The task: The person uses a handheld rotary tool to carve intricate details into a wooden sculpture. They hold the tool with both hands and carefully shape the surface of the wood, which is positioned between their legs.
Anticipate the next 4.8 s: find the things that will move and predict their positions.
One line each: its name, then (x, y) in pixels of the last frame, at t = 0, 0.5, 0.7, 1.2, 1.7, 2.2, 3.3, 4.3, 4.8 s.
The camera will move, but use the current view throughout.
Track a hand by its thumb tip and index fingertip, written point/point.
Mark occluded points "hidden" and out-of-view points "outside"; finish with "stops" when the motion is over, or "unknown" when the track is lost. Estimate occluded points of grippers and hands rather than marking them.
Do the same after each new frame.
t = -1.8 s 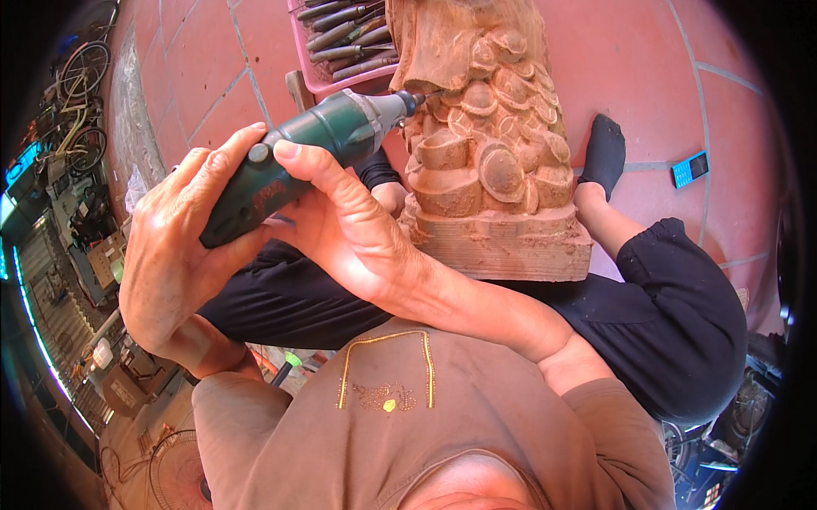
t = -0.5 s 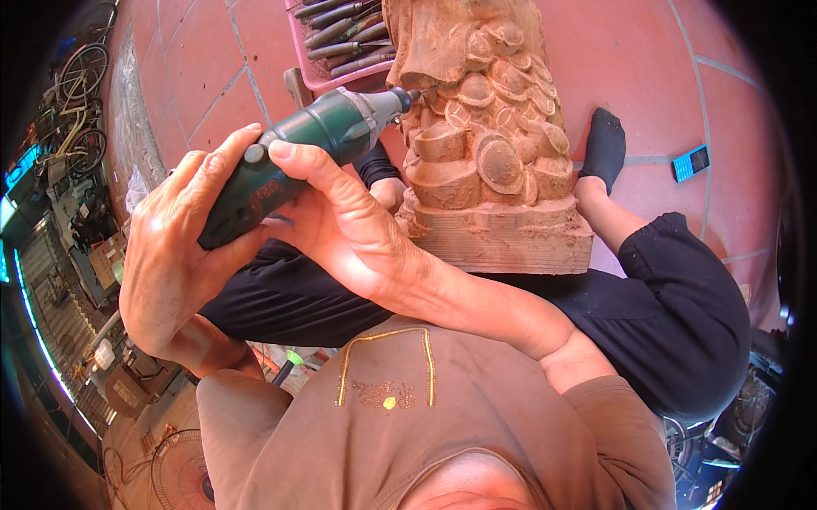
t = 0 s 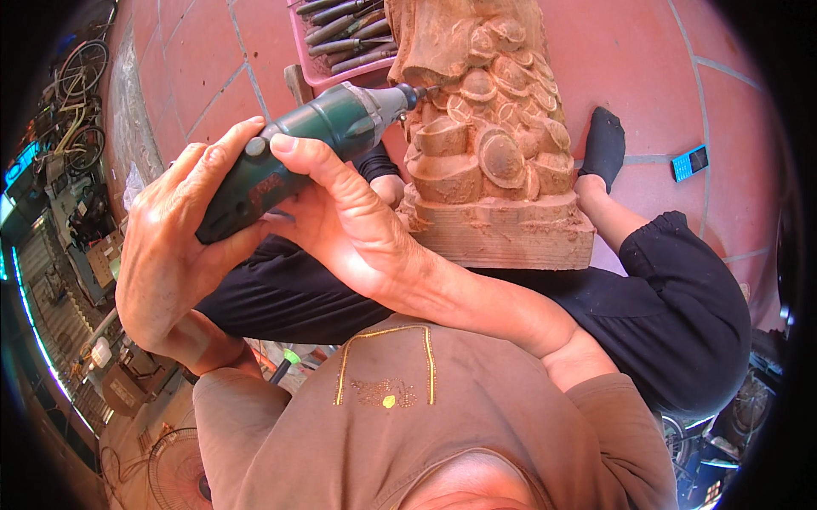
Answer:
green rotary carving tool: (303, 143) (304, 146) (302, 145) (301, 144) (305, 144) (306, 143) (304, 150) (286, 236) (278, 184)
left hand: (252, 231)/(257, 119) (249, 234)/(256, 121) (247, 233)/(254, 121) (250, 231)/(257, 120) (249, 233)/(258, 120) (255, 230)/(260, 118) (253, 229)/(256, 129) (265, 297)/(250, 221) (266, 241)/(241, 168)
right hand: (291, 144)/(267, 144) (290, 147)/(265, 145) (287, 148)/(265, 144) (285, 149)/(265, 146) (289, 148)/(268, 143) (291, 144)/(270, 144) (287, 153)/(270, 147) (264, 227)/(254, 202) (263, 176)/(258, 161)

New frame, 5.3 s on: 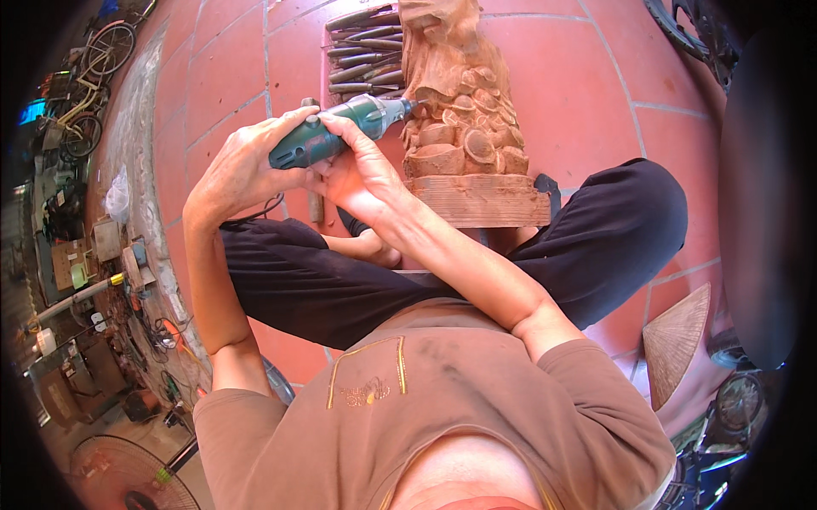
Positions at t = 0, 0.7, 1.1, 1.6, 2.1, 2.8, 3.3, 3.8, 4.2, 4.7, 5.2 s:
green rotary carving tool: (334, 133) (342, 124) (340, 123) (337, 126) (343, 124) (350, 124) (356, 119) (353, 120) (345, 123) (348, 122) (343, 127)
left hand: (304, 178)/(314, 107) (312, 164)/(327, 96) (312, 166)/(323, 97) (310, 169)/(316, 100) (318, 167)/(328, 96) (324, 166)/(335, 97) (329, 160)/(341, 92) (321, 159)/(339, 93) (317, 160)/(330, 95) (321, 159)/(331, 95) (317, 167)/(328, 99)
right hand: (329, 118)/(318, 117) (340, 108)/(331, 107) unknown

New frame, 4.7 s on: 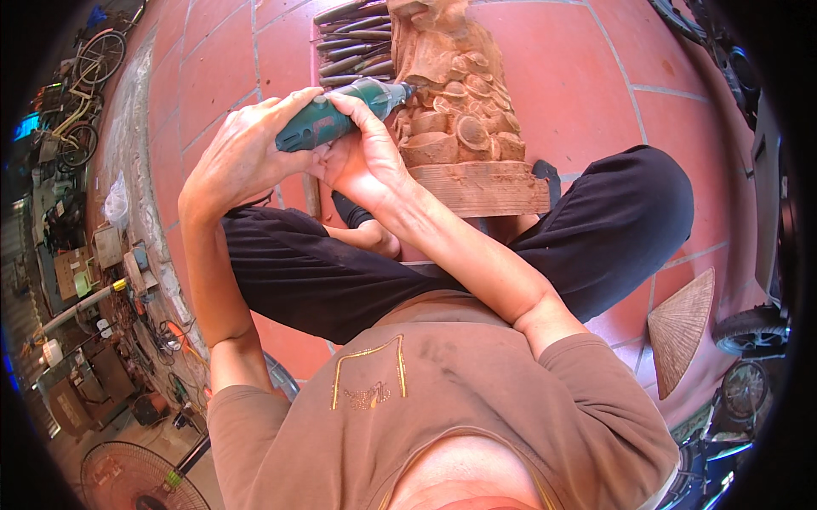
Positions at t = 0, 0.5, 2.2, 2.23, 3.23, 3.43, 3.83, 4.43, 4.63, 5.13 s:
green rotary carving tool: (337, 115) (333, 120) (320, 132) (319, 135) (322, 125) (319, 132) (316, 149) (318, 160) (318, 159) (328, 147)
left hand: (311, 154)/(318, 89) (308, 162)/(316, 93) (296, 172)/(299, 108) (295, 174)/(299, 109) (303, 168)/(303, 101) (291, 176)/(303, 108) (292, 197)/(294, 127) (292, 202)/(291, 138) (284, 205)/(292, 138) (289, 189)/(313, 124)
right hand: (339, 94)/(323, 97) (335, 103)/(321, 103) (320, 115)/(304, 114) (318, 117)/(303, 116) (324, 108)/(309, 108) (321, 113)/(303, 115) (315, 134)/(295, 138) (316, 146)/(296, 153) (313, 148)/(298, 151) (315, 142)/(310, 142)

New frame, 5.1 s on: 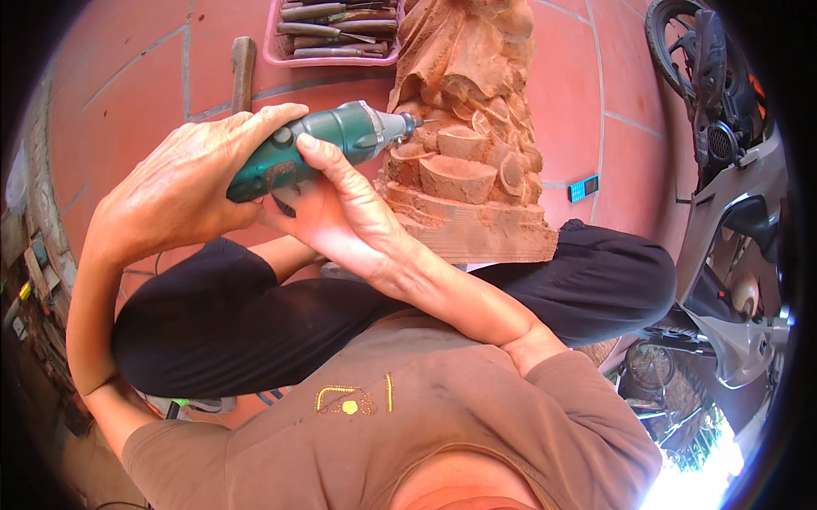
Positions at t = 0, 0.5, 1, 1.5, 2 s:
green rotary carving tool: (318, 147) (321, 140) (331, 130) stops
left hand: (245, 203)/(299, 106) (248, 191)/(304, 105) (260, 173)/(324, 87) (260, 171)/(324, 87) (257, 172)/(317, 88)
right hand: (309, 143)/(283, 131) (304, 143)/(287, 131) (319, 127)/(301, 115) (323, 124)/(309, 110) (316, 122)/(303, 109)

